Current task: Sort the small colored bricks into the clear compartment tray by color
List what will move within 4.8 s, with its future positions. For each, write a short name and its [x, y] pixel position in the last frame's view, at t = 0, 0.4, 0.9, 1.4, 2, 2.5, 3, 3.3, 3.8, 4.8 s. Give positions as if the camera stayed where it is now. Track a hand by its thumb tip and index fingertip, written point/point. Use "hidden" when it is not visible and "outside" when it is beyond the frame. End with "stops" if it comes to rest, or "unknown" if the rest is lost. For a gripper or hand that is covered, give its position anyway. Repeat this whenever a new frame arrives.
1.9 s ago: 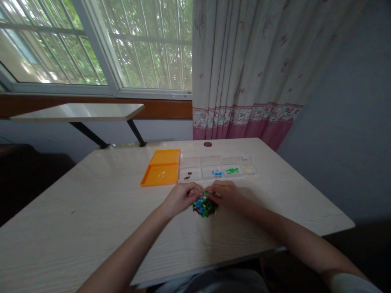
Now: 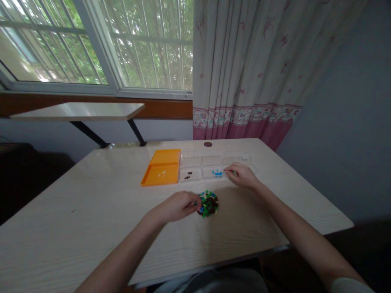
small brown brick: hidden hidden [204, 194] [207, 191] [188, 175] [184, 170] [183, 175] [182, 178] stops
small brown brick: hidden hidden hidden hidden hidden hidden [210, 199] [207, 191] [206, 188] [185, 171]
left hand: [196, 208]/[199, 212] [195, 210]/[199, 214] [202, 193]/[203, 197] [203, 193]/[204, 193] [187, 179]/[187, 177] [183, 174]/[183, 174] [192, 182]/[193, 182] [203, 194]/[206, 192] [200, 191]/[203, 188] [183, 174]/[181, 174]
right hand: [228, 172]/[224, 172] [216, 189]/[213, 189] [209, 198]/[207, 196] [211, 193]/[209, 192] [217, 210]/[212, 210] [215, 212]/[211, 211] [214, 202]/[211, 200] [211, 192]/[210, 190] [212, 189]/[210, 187] [215, 192]/[212, 192]

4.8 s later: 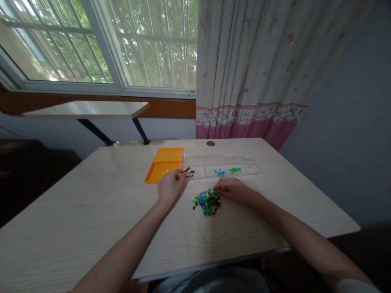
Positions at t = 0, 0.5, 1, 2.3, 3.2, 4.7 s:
small green brick: hidden hidden [209, 190] [220, 176] [238, 165] hidden
left hand: [185, 173]/[183, 172] [202, 188]/[203, 187] [207, 194]/[209, 192] [188, 199]/[191, 196] [187, 197]/[191, 198] [204, 195]/[205, 193]
right hand: [218, 191]/[214, 191] [214, 189]/[215, 190] [210, 190]/[210, 193] [223, 178]/[220, 175] [239, 167]/[238, 166] [210, 194]/[208, 192]

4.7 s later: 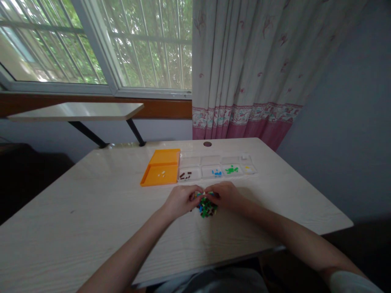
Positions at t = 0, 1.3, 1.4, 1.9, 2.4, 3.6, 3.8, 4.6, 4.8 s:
small white brick: [204, 193] [188, 177] [186, 177] [165, 171] stops
small brown brick: hidden hidden hidden hidden [206, 189] [191, 176] [190, 173] [186, 173] [186, 173]
left hand: [201, 197]/[202, 194] [186, 181]/[187, 179] [185, 180]/[185, 178] [165, 172]/[164, 171] [201, 192]/[203, 189] [188, 181]/[191, 175] [187, 178]/[188, 174] [202, 193]/[205, 190] [202, 194]/[205, 192]
right hand: [207, 196]/[205, 193] [212, 200]/[208, 198] [212, 200]/[209, 198] [213, 193]/[210, 195] [210, 188]/[208, 187] [210, 194]/[210, 194] [211, 193]/[210, 193] [208, 188]/[209, 192] [208, 189]/[208, 193]

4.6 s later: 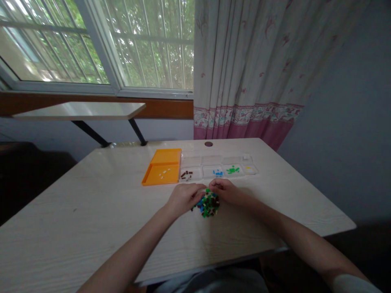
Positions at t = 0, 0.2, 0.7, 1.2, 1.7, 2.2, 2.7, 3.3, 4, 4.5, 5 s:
small green brick: [208, 190] [208, 192] [206, 188] [215, 178] [220, 173] [238, 165] hidden hidden hidden hidden hidden
small blue brick: hidden hidden hidden hidden hidden hidden hidden [200, 193] [206, 189] [220, 173] [219, 172]
left hand: [203, 193]/[206, 189] [203, 194]/[206, 192] [202, 193]/[204, 189] [192, 193]/[193, 195] [191, 197]/[193, 200] [190, 197]/[192, 199] [189, 198]/[193, 199] [195, 194]/[198, 196] [200, 191]/[203, 191] [191, 195]/[192, 199] [192, 195]/[193, 198]
right hand: [210, 188]/[210, 192] [209, 188]/[209, 193] [209, 193]/[207, 189] [218, 181]/[216, 178] [224, 175]/[221, 173] [241, 166]/[239, 165] [235, 168]/[233, 167] [210, 194]/[208, 192] [208, 192]/[206, 189] [223, 174]/[221, 172] [221, 173]/[220, 170]

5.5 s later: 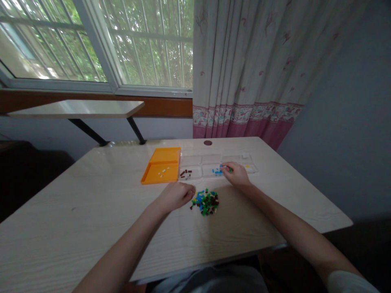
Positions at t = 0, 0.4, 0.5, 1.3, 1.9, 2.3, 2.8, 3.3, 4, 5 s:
small yellow brick: hidden hidden hidden [204, 188] [207, 186] [215, 177] [222, 174] [248, 165] hidden hidden
small pale yellow brick: hidden hidden hidden hidden hidden hidden hidden hidden [205, 187] [214, 183]
left hand: [191, 193]/[192, 197] [191, 193]/[192, 197] [191, 193]/[191, 197] [201, 189]/[203, 189] [199, 189]/[200, 189] [195, 193]/[197, 196] [192, 191]/[192, 194] [192, 190]/[190, 192] [203, 186]/[202, 189] [193, 190]/[192, 192]
right hand: [222, 168]/[221, 166] [223, 168]/[220, 167] [220, 173]/[217, 171] [207, 191]/[205, 189] [209, 188]/[208, 188] [217, 178]/[214, 179] [225, 174]/[222, 174] [252, 164]/[251, 166] [207, 191]/[205, 186] [215, 185]/[213, 184]

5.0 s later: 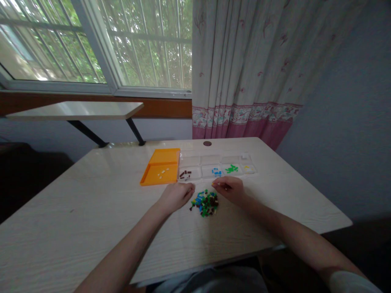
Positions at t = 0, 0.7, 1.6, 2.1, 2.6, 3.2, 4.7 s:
small pale yellow brick: [213, 184] [214, 182] [250, 165] hidden hidden hidden hidden
small gray brick: hidden hidden hidden hidden [205, 190] [212, 181] [216, 175]
left hand: [193, 191]/[192, 193] [196, 195]/[195, 200] [192, 195]/[193, 195] [192, 195]/[194, 196] [202, 191]/[203, 195] [198, 191]/[200, 191] [195, 192]/[194, 192]
right hand: [214, 186]/[213, 185] [215, 184]/[213, 183] [253, 166]/[251, 167] [232, 173]/[227, 173] [208, 193]/[207, 191] [214, 183]/[213, 182] [217, 176]/[216, 176]

